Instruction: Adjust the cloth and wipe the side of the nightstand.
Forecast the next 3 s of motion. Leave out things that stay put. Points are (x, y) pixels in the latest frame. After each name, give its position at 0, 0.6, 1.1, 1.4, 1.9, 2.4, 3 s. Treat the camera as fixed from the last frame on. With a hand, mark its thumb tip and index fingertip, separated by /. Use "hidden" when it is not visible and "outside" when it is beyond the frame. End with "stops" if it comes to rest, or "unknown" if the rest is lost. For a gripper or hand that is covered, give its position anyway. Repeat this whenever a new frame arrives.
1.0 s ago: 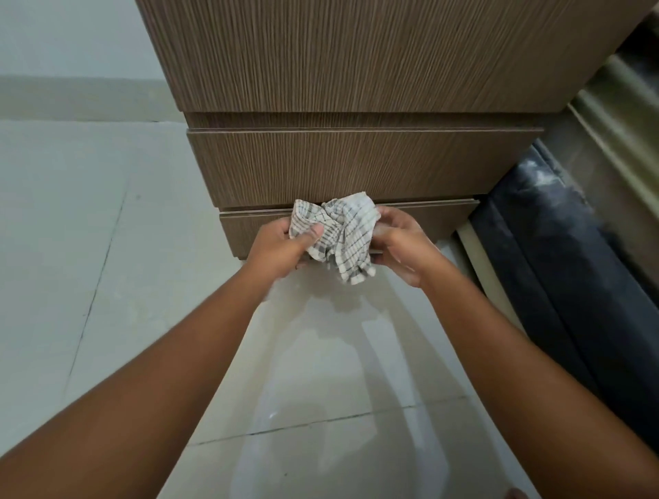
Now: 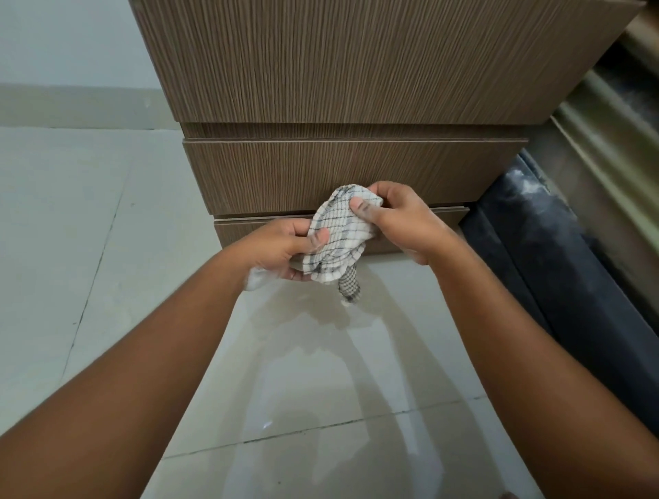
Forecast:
white checkered cloth: (340, 235) (343, 234) (341, 221) (352, 211) outside outside outside
left hand: (329, 236)/(335, 243) (334, 249)/(339, 217) (337, 214)/(334, 195) (345, 201)/(343, 192) outside outside outside
right hand: (351, 201)/(353, 208) (358, 199)/(345, 216) (357, 205)/(357, 203) (361, 191)/(365, 190) outside outside outside

